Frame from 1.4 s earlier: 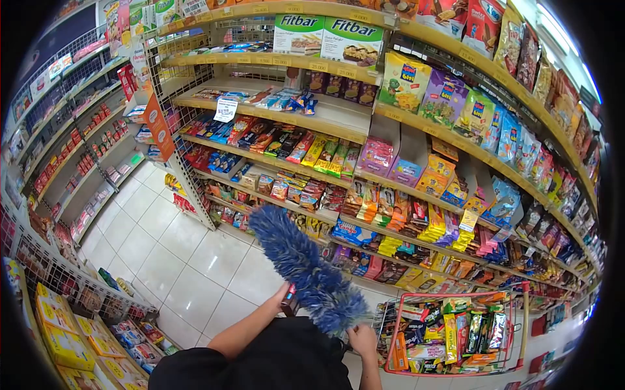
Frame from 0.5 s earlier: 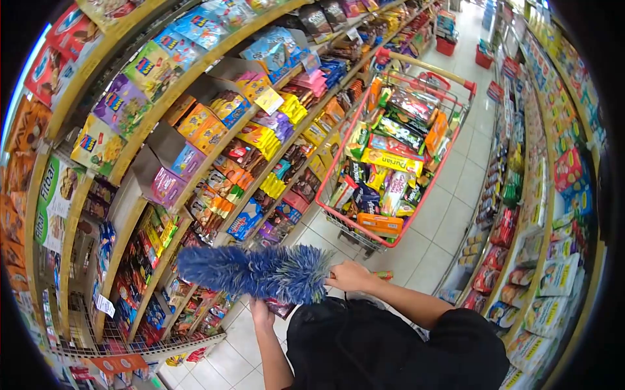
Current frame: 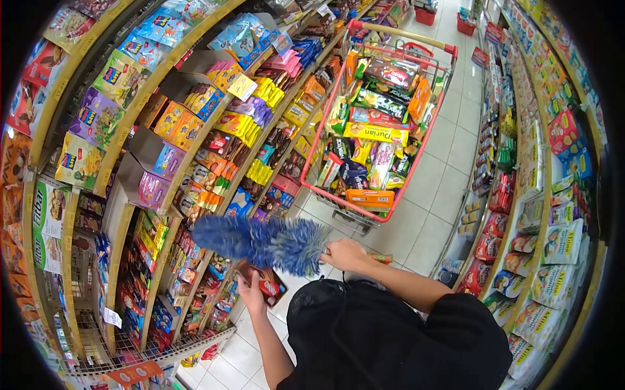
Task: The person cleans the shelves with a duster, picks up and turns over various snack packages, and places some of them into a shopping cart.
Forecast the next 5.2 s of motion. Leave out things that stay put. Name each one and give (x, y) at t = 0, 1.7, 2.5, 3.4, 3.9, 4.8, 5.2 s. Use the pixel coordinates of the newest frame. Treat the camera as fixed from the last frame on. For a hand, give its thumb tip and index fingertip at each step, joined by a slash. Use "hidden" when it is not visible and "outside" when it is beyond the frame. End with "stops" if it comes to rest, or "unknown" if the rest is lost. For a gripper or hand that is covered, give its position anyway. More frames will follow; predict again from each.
blue feather duster: (260, 243) (245, 261) (330, 164) (309, 156) stops
brown Nabati wafer pack: (262, 282) hidden (271, 280) (270, 194) (259, 168) (274, 72) (271, 72)
left hand: (255, 272)/(249, 265) (236, 273)/(240, 262) (255, 280)/(260, 274) (250, 221)/(240, 212) (237, 169)/(241, 164) (273, 127)/(273, 125) (276, 143)/(276, 142)
right hand: (320, 257)/(332, 256) (326, 269)/(336, 264) (385, 195)/(388, 185) (284, 193)/(287, 186) (272, 160)/(275, 154) (279, 68)/(289, 70) (284, 90)/(289, 90)

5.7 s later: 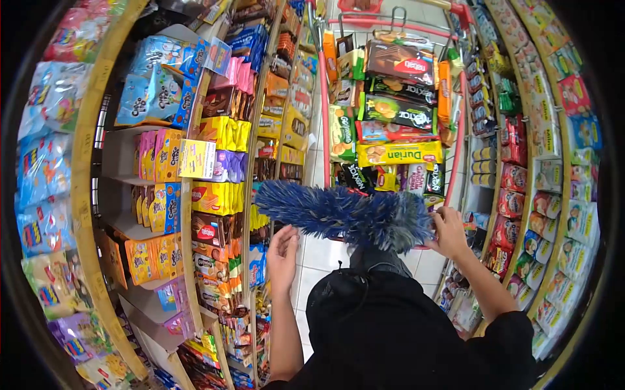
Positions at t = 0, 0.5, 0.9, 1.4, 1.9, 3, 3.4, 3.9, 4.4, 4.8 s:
blue feather duster: (344, 214) (414, 186) (479, 230) (450, 255) (463, 165) (490, 176) (314, 292) (314, 312) (323, 281) (327, 295)
brown Nabati wafer pack: (400, 62) (400, 62) (400, 62) (400, 62) (400, 62) (324, 305) (308, 337) (325, 342) (341, 332) (345, 338)
left hand: (295, 239)/(291, 228) (305, 283)/(305, 274) (364, 303)/(360, 286) (545, 330)/(554, 317) (558, 223)/(560, 206) (305, 308)/(322, 299) (305, 344)/(307, 341) (302, 343)/(306, 337) (323, 335)/(332, 325) (332, 344)/(330, 331)
right hand: (428, 238)/(434, 215) (463, 280)/(471, 273) (458, 285)/(461, 285) (455, 290)/(455, 292) (473, 255)/(472, 259) (483, 260)/(488, 253) (400, 322)/(401, 308) (378, 343)/(387, 330) (399, 315)/(406, 303) (406, 304)/(414, 289)

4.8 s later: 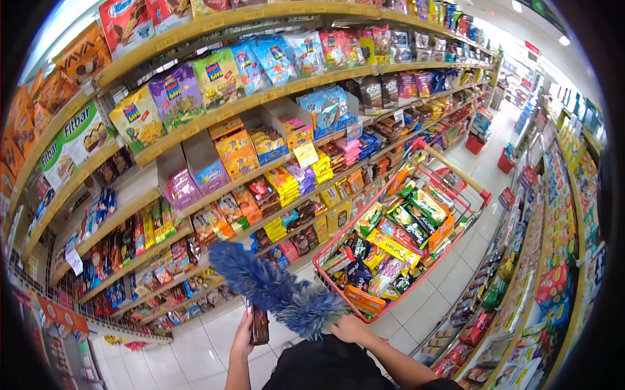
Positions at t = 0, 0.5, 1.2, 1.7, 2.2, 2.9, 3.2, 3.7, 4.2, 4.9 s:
blue feather duster: (276, 291) (280, 291) (283, 286) (291, 285) (285, 285) (287, 288) (300, 257) (253, 326) (258, 302) (267, 317)
brown Nabati wafer pack: (258, 324) (274, 331) (288, 321) (286, 318) (275, 315) (279, 304) (281, 299) (272, 320) (263, 340) (260, 343)
left hand: (250, 313)/(256, 307) (257, 330)/(268, 321) (265, 310)/(282, 303) (271, 304)/(277, 307) (261, 309)/(269, 308) (269, 299)/(264, 290) (271, 303)/(279, 295) (220, 329)/(226, 312) (246, 339)/(252, 327) (234, 335)/(248, 317)
right hand: (329, 327)/(340, 329) (333, 315)/(345, 314) (343, 309)/(342, 304) (354, 313)/(350, 306) (356, 310)/(348, 307) (361, 311)/(358, 307) (355, 300)/(357, 298) (322, 329)/(322, 325) (320, 320)/(324, 314) (324, 335)/(333, 328)

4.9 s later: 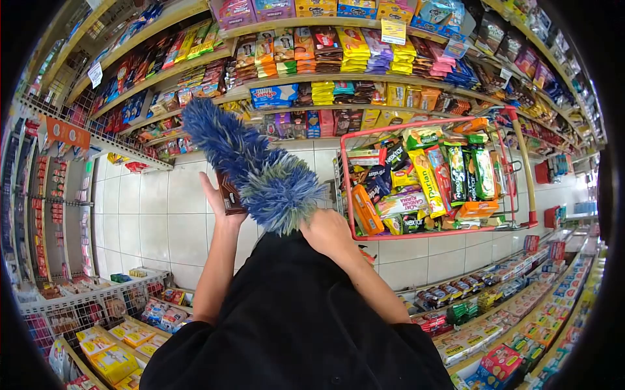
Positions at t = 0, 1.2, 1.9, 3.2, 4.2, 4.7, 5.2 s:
blue feather duster: (252, 166) (298, 142) (285, 146) (298, 140) (291, 159) (306, 147) (303, 150)
brown Nabati wafer pack: (230, 192) (248, 164) (264, 197) (278, 188) (278, 179) (277, 176) (279, 174)
left hand: (207, 171)/(233, 157) (239, 164)/(246, 155) (265, 155)/(283, 156) (263, 147)/(282, 146) (254, 143)/(274, 138) (285, 179)/(286, 163) (256, 142)/(268, 136)
right hand: (300, 221)/(315, 220) (341, 220)/(343, 215) (345, 215)/(344, 206) (338, 209)/(343, 210) (349, 228)/(361, 233) (357, 216)/(361, 210) (352, 230)/(355, 222)

